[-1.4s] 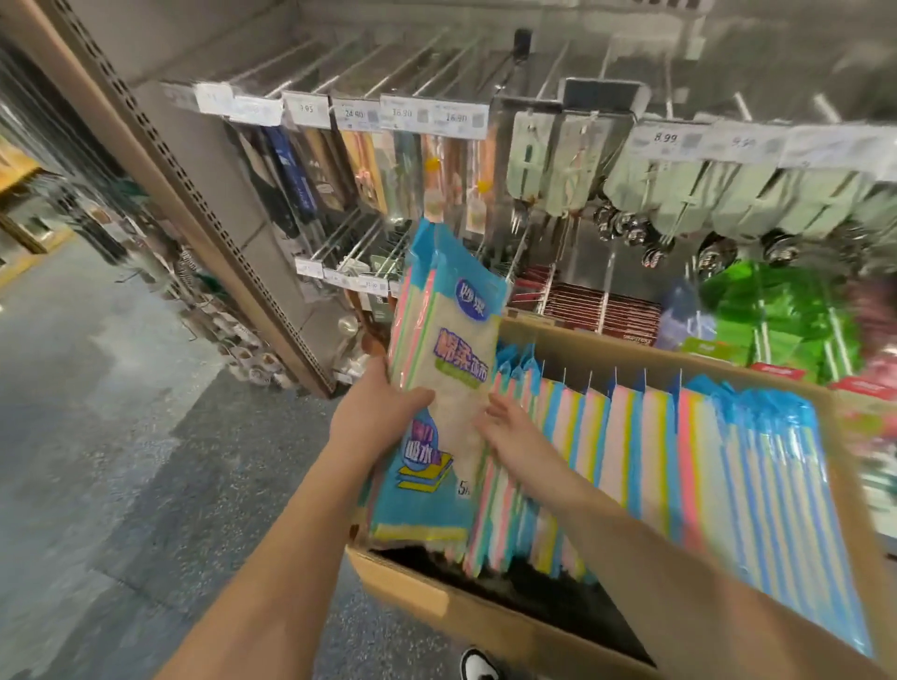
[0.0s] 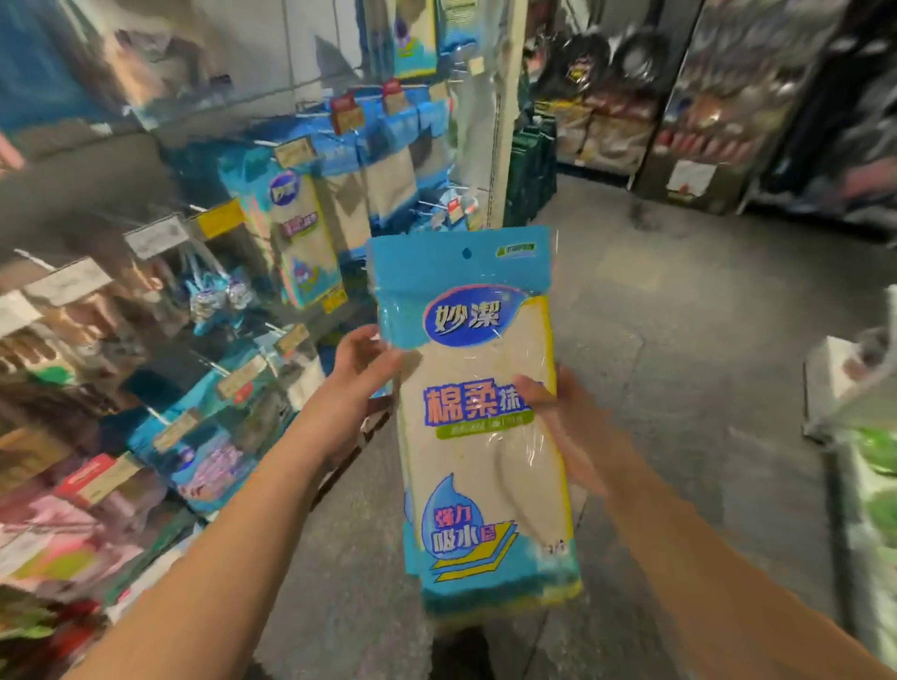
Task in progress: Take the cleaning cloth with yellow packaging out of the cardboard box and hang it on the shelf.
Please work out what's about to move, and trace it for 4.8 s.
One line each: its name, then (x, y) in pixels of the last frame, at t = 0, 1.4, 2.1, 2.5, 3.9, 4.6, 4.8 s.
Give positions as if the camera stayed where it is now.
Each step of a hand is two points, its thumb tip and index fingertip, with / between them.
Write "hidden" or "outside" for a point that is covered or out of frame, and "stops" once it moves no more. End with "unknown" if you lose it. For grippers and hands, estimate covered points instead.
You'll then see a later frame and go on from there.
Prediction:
teal and yellow cleaning cloth pack: (479, 421) (539, 93) (482, 28) (474, 1) outside outside outside
teal and yellow cleaning cloth pack: (408, 470) (559, 39) (484, 3) outside (465, 2) (442, 3) outside
left hand: (399, 352)/(388, 331) (512, 45)/(501, 48) outside/(447, 2) outside outside outside outside
right hand: (498, 375)/(507, 365) (550, 21)/(555, 3) outside outside outside outside outside

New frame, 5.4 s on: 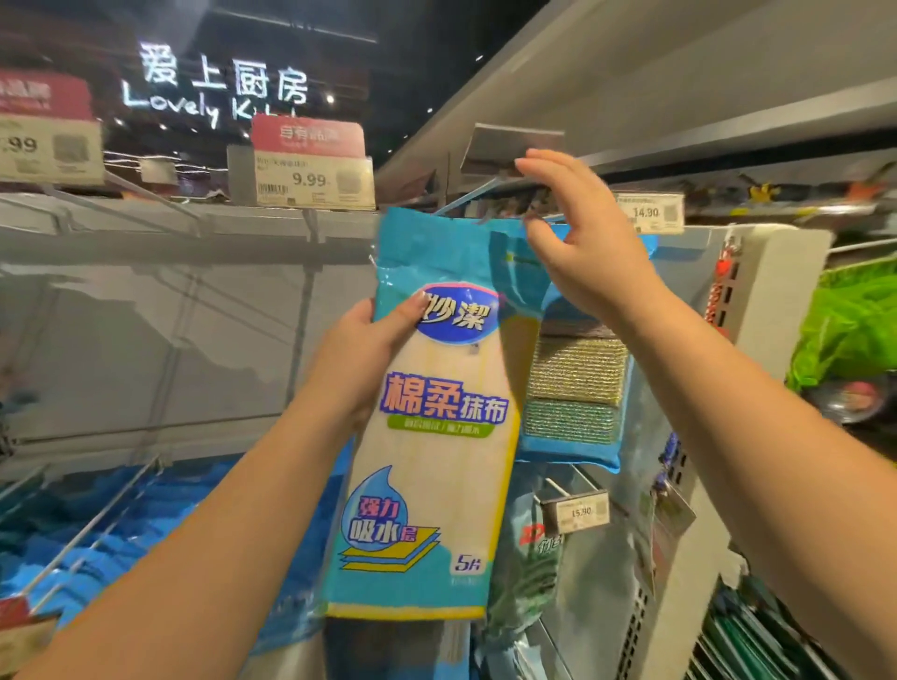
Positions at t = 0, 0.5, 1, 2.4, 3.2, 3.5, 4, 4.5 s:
teal and yellow cleaning cloth pack: (432, 418) (477, 393) (481, 399) (410, 350) outside hidden hidden hidden
left hand: (428, 296)/(424, 306) (459, 261)/(447, 280) (453, 260)/(444, 279) (391, 363)/(371, 374) unknown
right hand: (531, 222)/(518, 170) (534, 214)/(523, 160) (512, 243)/(500, 201) (457, 405)/(492, 357) unknown

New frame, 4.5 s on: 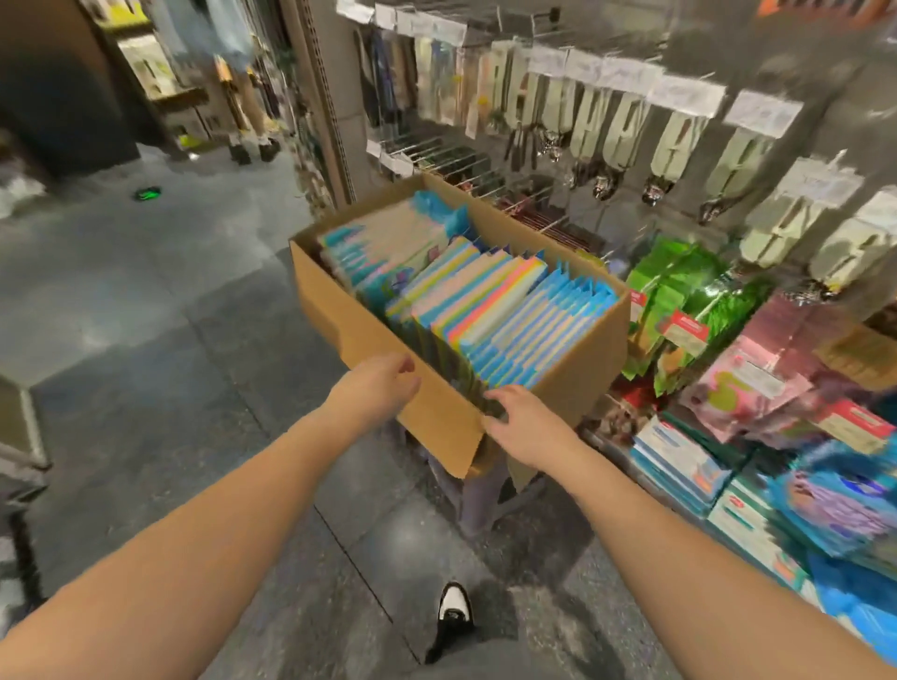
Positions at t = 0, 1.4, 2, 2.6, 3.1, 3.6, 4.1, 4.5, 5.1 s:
teal and yellow cleaning cloth pack: hidden (415, 254) (414, 254) (416, 249) (415, 232) (424, 161) (515, 184) (792, 426) outside
teal and yellow cleaning cloth pack: hidden (405, 242) (405, 242) (407, 241) (406, 225) (407, 150) (422, 263) (583, 470) outside
teal and yellow cleaning cloth pack: hidden (399, 235) (399, 235) (399, 229) (397, 213) (401, 137) (409, 265) (574, 473) outside
left hand: (415, 371)/(411, 363) (391, 249)/(392, 254) (386, 259)/(388, 255) (395, 249)/(385, 254) (414, 213)/(399, 234) (406, 157)/(410, 160) (473, 170)/(472, 186) (732, 385)/(734, 388) unknown
right hand: (483, 417)/(486, 393) (365, 268)/(411, 279) (369, 275)/(410, 282) (378, 272)/(409, 275) (378, 249)/(416, 252) (359, 154)/(395, 155) (534, 156)/(566, 209) (830, 448)/(848, 457) unknown

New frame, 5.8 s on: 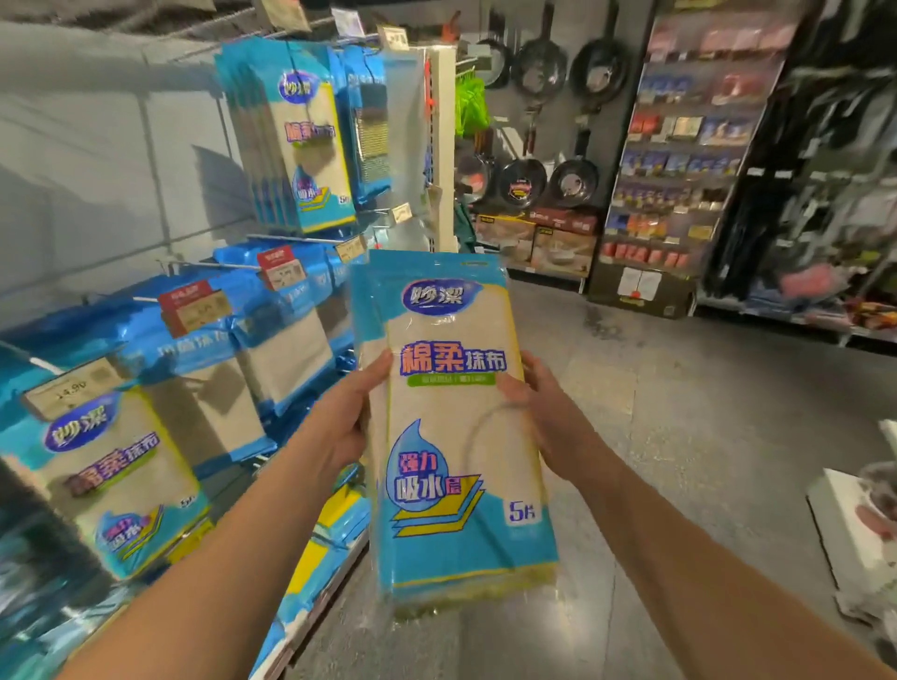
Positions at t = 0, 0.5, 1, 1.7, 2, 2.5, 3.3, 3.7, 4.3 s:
teal and yellow cleaning cloth pack: (451, 418) (457, 290) (390, 203) (365, 133) (363, 130) (352, 130) (330, 136) (365, 133) (365, 133)
teal and yellow cleaning cloth pack: (373, 421) (410, 297) (333, 227) (315, 176) (311, 184) (302, 189) (326, 185) (347, 180) (365, 169)
teal and yellow cleaning cloth pack: (469, 599) (488, 392) (302, 246) hidden hidden hidden hidden hidden hidden
left hand: (396, 359)/(412, 368) (421, 245)/(415, 257) (315, 179)/(307, 190) (297, 127)/(269, 138) (292, 133)/(260, 145) (265, 147)/(261, 145) (311, 141)/(278, 153) (325, 146)/(302, 154) (339, 123)/(321, 149)
right hand: (493, 372)/(501, 356) (474, 188)/(473, 181) (400, 123)/(391, 101) (366, 68)/(359, 39) (365, 63)/(356, 35) (356, 63)/(347, 37) (326, 79)/(324, 60) (349, 93)/(353, 84) (349, 81)/(343, 60)

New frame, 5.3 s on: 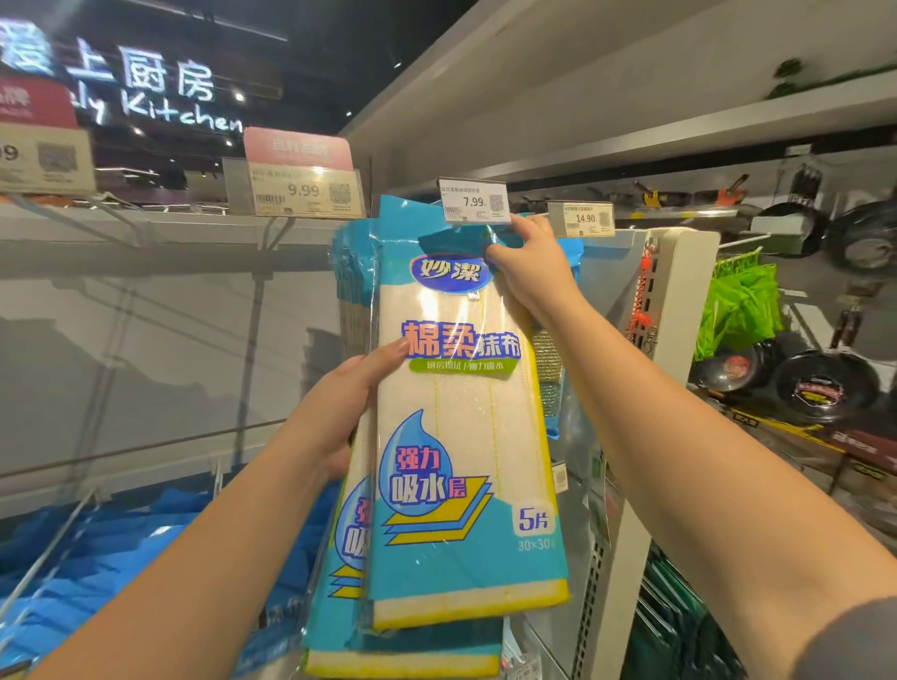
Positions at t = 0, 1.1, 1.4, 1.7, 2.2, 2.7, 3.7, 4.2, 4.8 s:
teal and yellow cleaning cloth pack: (462, 414) (431, 364) (424, 359) (443, 353) hidden hidden hidden hidden hidden
teal and yellow cleaning cloth pack: (350, 519) (280, 463) (291, 455) (326, 450) (433, 412) (461, 390) (438, 378) (424, 356) (397, 348)
left hand: (410, 346)/(422, 361) (251, 372)/(244, 386) (256, 370)/(255, 380) (293, 369)/(293, 375) (402, 338)/(396, 347) (424, 314)/(416, 326) (409, 314)/(401, 331) (389, 370)/(372, 375) (375, 364)/(353, 371)
right hand: (490, 241)/(495, 214) (457, 325)/(478, 269) (430, 316)/(470, 274) (467, 274)/(482, 243) (500, 228)/(496, 187) (498, 230)/(495, 192) (460, 411)/(491, 369) (430, 405)/(465, 360) (413, 396)/(447, 361)

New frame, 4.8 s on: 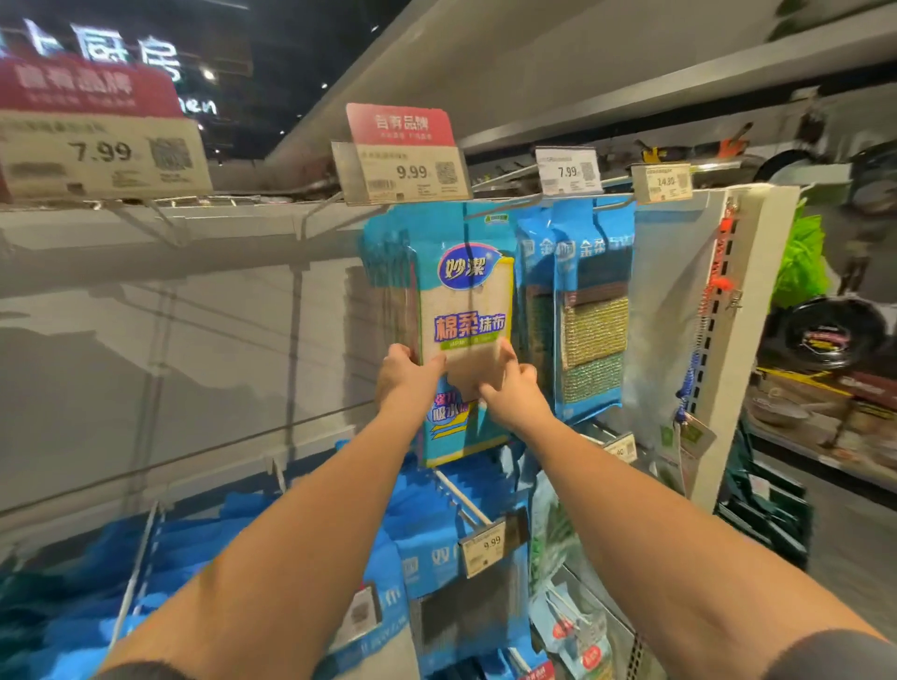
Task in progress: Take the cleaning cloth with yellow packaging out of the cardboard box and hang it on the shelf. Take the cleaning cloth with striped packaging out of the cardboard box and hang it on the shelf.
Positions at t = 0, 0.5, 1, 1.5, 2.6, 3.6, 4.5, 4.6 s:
teal and yellow cleaning cloth pack: (465, 334) (474, 361) (474, 361) hidden hidden hidden hidden hidden
left hand: (440, 352)/(416, 360) (402, 541)/(389, 545) unknown
right hand: (479, 382)/(507, 342) (524, 570)/(536, 525) unknown

